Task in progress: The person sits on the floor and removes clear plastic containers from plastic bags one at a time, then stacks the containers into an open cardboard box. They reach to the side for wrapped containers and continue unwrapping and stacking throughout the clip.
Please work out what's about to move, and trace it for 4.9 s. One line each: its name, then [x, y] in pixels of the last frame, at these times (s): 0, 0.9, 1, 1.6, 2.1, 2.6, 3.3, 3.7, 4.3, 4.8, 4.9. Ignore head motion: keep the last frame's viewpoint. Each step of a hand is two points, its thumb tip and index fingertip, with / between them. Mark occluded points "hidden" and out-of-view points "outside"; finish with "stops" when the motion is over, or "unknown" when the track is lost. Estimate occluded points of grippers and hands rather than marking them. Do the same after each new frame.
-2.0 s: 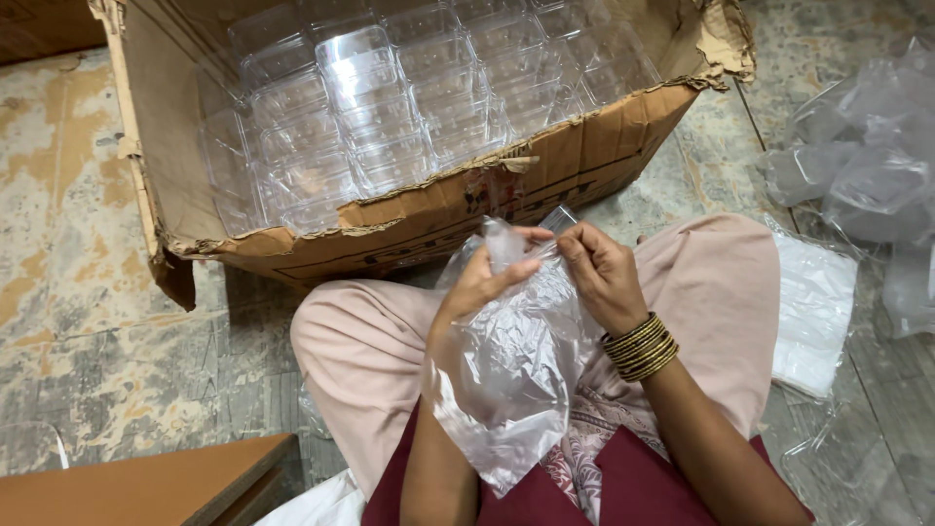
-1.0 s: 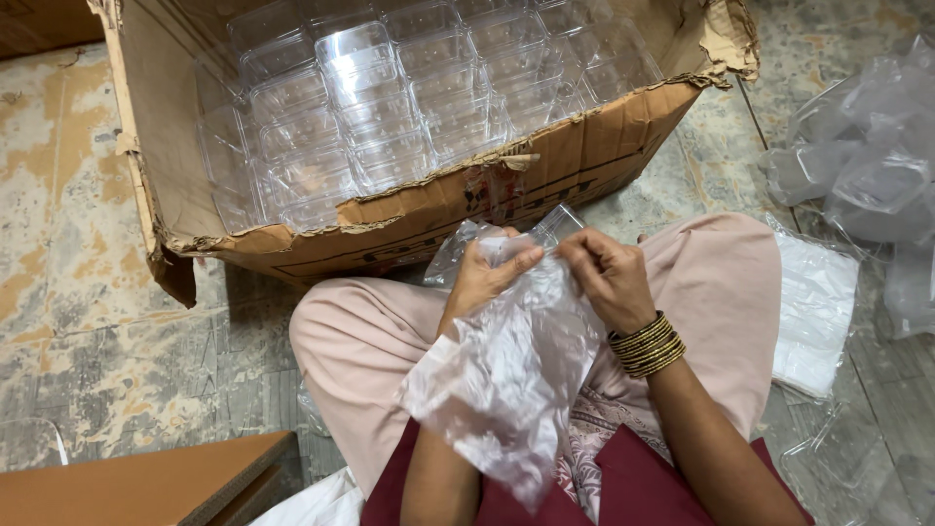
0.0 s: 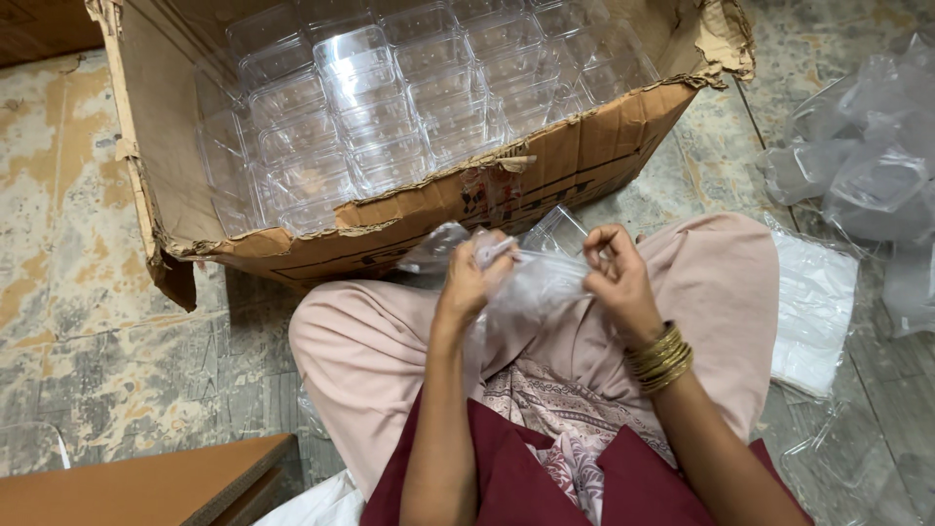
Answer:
bunch of clear plastic bags: [456, 260] [465, 292] [482, 300] [486, 298] [487, 312] [471, 305] [500, 284] [502, 287] [501, 290] [479, 283] [479, 281]
clear plastic bag: [533, 285] [535, 269] [523, 275] [529, 306] [529, 335] outside hidden hidden hidden hidden hidden
clear plastic container: [555, 238] [546, 270] [526, 279] [535, 313] [540, 351] outside hidden hidden hidden hidden hidden
clear plastic bag: hidden hidden hidden hidden hidden hidden hidden [540, 276] [541, 288] [511, 265] [510, 267]
left hand: [514, 258]/[522, 252] [507, 245]/[509, 238] [514, 251]/[516, 245] [526, 276]/[526, 275] [521, 282]/[524, 273] [484, 270]/[489, 240] [525, 271]/[521, 217] [519, 282]/[525, 215] [527, 255]/[528, 245] [489, 230]/[488, 233] [493, 229]/[487, 236]
right hand: [591, 267]/[588, 244] [558, 270]/[551, 246] [571, 264]/[562, 253] [670, 295]/[676, 248] [551, 364]/[551, 274] [923, 185]/outside [553, 245]/[554, 231] [561, 248]/[554, 245] [561, 244]/[556, 262] [523, 302]/[537, 260] [522, 302]/[535, 274]

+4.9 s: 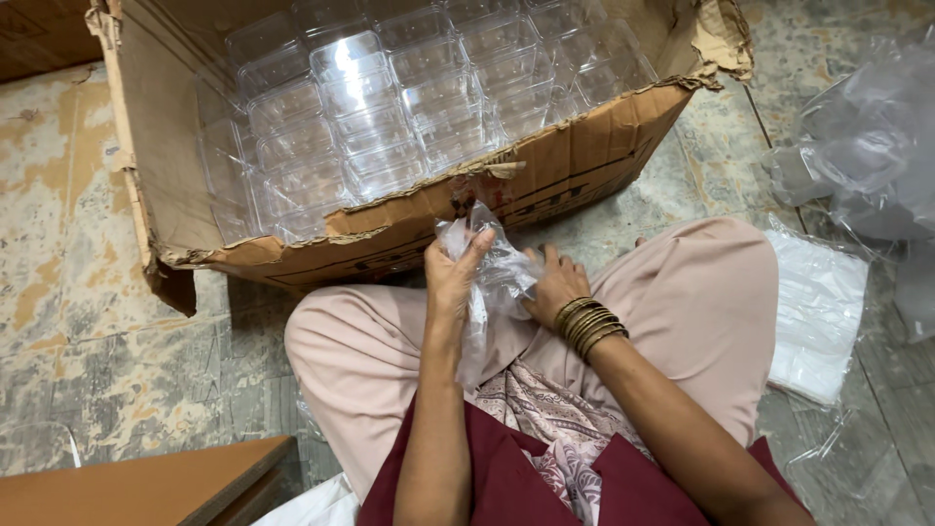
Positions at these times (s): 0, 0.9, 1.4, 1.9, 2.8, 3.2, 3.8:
bunch of clear plastic bags: [473, 285] [484, 278] [495, 279] [502, 293] [457, 302] [493, 305] [494, 332]
clear plastic bag: [505, 270] [512, 269] [529, 264] [529, 273] [535, 300] [536, 283] [534, 303]
clear plastic container: [551, 262] [551, 262] [551, 262] [551, 262] [551, 262] [551, 262] [577, 255]
left hand: [486, 233]/[481, 240] [490, 239]/[488, 232] [502, 231]/[512, 240] [526, 243]/[521, 246] [464, 231]/[489, 239] [525, 251]/[522, 249] [530, 274]/[532, 270]
right hand: [520, 305]/[533, 276] [532, 270]/[524, 234] [544, 247]/[540, 249] [540, 249]/[541, 253] [568, 241]/[575, 271] [546, 248]/[543, 250] [589, 231]/[584, 234]

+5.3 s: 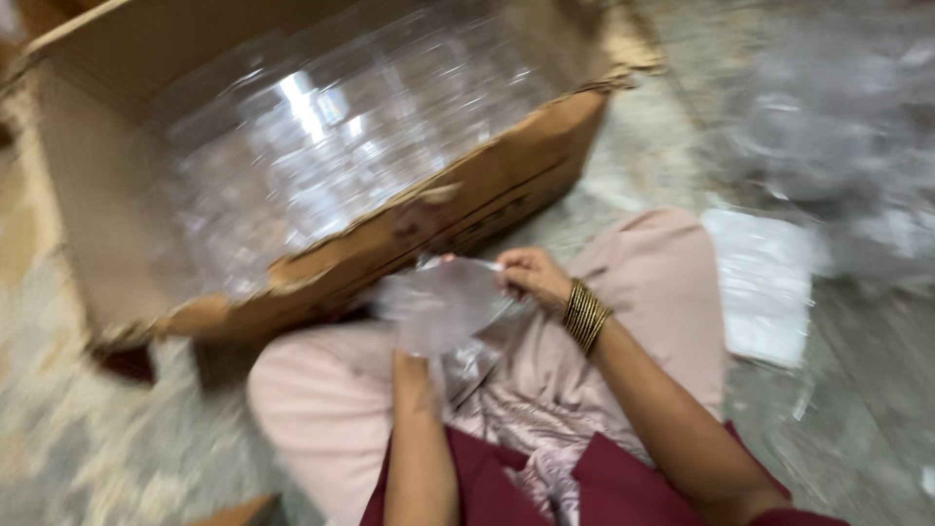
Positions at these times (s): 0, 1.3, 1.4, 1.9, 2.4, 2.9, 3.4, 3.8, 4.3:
bunch of clear plastic bags: [456, 358] [262, 369] [267, 369] [258, 353] stops
clear plastic container: hidden hidden hidden [545, 57] [525, 39] [467, 86] [463, 96] [460, 87] [458, 77]
left hand: [456, 261]/[460, 273] [297, 245]/[297, 258] [307, 254]/[313, 268] [312, 255]/[324, 271] [308, 254]/[321, 275] [305, 255]/[317, 271] [303, 254]/[315, 271] [305, 255]/[316, 274] [301, 254]/[310, 268]
right hand: [496, 271]/[487, 272] [507, 54]/[500, 40] [495, 35]/[501, 27] [530, 57]/[589, 45] outside/[547, 10] [472, 58]/[480, 70] [483, 94]/[469, 82] [492, 113]/[475, 75] [494, 108]/[475, 50]

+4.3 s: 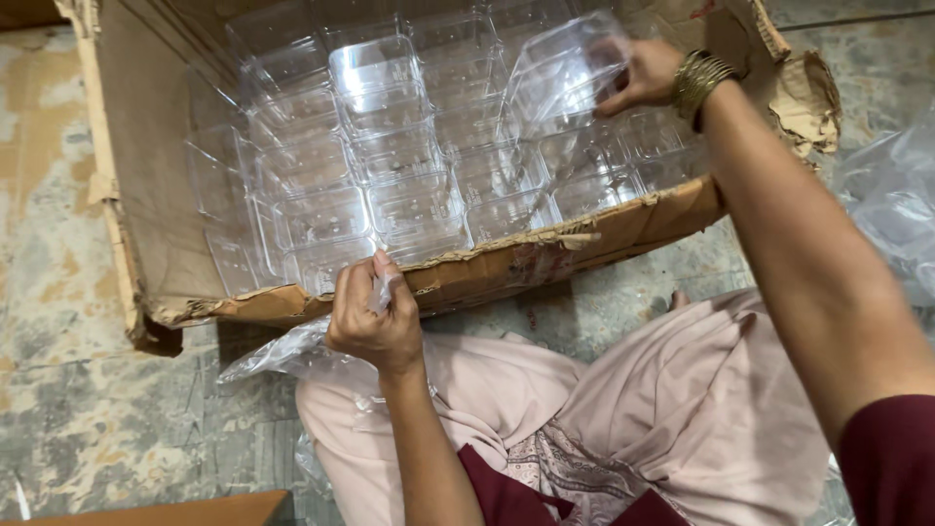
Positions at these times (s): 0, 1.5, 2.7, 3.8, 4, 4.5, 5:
bunch of clear plastic bags: [310, 359] [416, 351] [424, 349] [427, 346] [399, 349] [546, 346] [582, 362]
clear plastic container: [567, 76] [580, 317] [583, 332] [607, 332] [607, 332] [607, 332] hidden
clear plastic container: hidden hidden [660, 133] [671, 50] [661, 207] [701, 341] [701, 341]
left hand: [377, 251]/[382, 266] [552, 361]/[514, 298] [537, 356]/[515, 329] [529, 316]/[513, 306] [509, 303]/[495, 313] [513, 253]/[563, 242] [589, 279]/[639, 271]
right hand: [596, 120]/[590, 48] [596, 179]/[562, 114] [601, 336]/[589, 297] [664, 67]/[710, 8] [686, 244]/[681, 168] [621, 336]/[654, 247] [631, 346]/[658, 305]

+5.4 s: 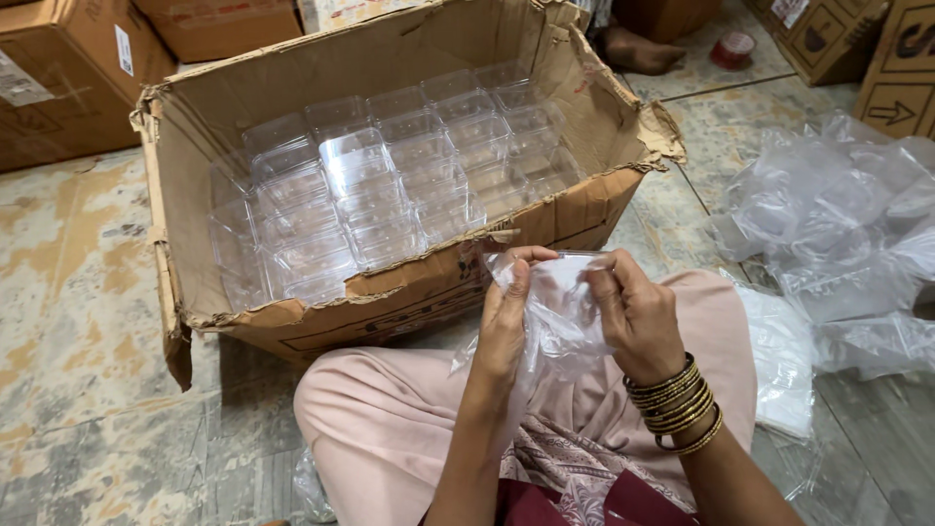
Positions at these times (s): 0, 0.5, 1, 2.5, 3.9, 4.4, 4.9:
bunch of clear plastic bags: [519, 329] [489, 323] [408, 322] [490, 317] [509, 324] [491, 332] [409, 337]
clear plastic container: [579, 277] [579, 277] [579, 277] [579, 277] [603, 308] [570, 410] [691, 226]
clear plastic bag: [562, 307] [558, 323] [556, 372] [627, 345] [576, 385] [569, 407] [691, 226]
left hand: [519, 261]/[552, 260] [507, 263]/[528, 278] [460, 304]/[480, 300] [546, 340]/[556, 332] [551, 313]/[528, 337] [568, 294]/[559, 319] [434, 269]/[446, 300]
right hand: [589, 274]/[593, 279] [595, 278]/[592, 292] [586, 308]/[584, 311] [646, 311]/[638, 290] [617, 336]/[611, 289] [633, 403]/[603, 358] [742, 219]/[741, 220]

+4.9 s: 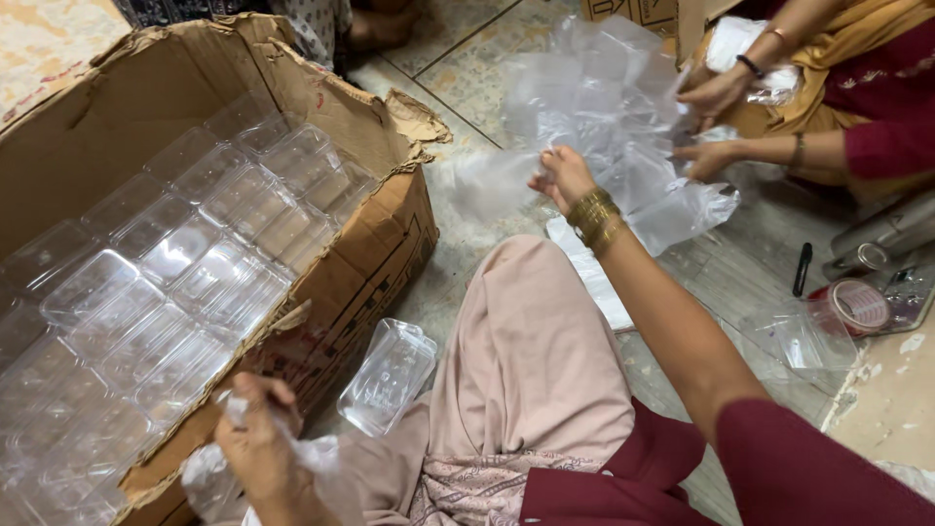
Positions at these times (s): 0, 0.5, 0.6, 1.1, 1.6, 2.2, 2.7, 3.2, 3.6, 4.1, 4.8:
bunch of clear plastic bags: [256, 468] [243, 464] [250, 461] [250, 445] [238, 475] [284, 503] [300, 445] [334, 435] [346, 388] [356, 388] [359, 380]
clear plastic container: [494, 183] [453, 182] stops
clear plastic bag: [494, 183] [453, 182] stops
pile of bagged containers: [606, 124] [606, 124] [606, 124] [517, 102] [483, 117] [402, 127] stops
left hand: [246, 378]/[282, 399] [251, 389]/[276, 411] [239, 396]/[266, 420] [240, 389]/[262, 414] [241, 405]/[265, 423] [377, 423]/[371, 413] [338, 359]/[357, 355] [317, 367]/[331, 334] [337, 359]/[349, 342] [373, 348]/[377, 351] [360, 356]/[378, 355]
right hand: [535, 153]/[536, 153] [527, 191]/[523, 152] [596, 219]/[598, 168] [647, 229]/[688, 161] [487, 174]/[519, 115] [447, 326]/[409, 260] [427, 336]/[390, 262] [393, 387]/[379, 329] [386, 343]/[397, 328] [396, 329]/[401, 333] [410, 333]/[411, 332]

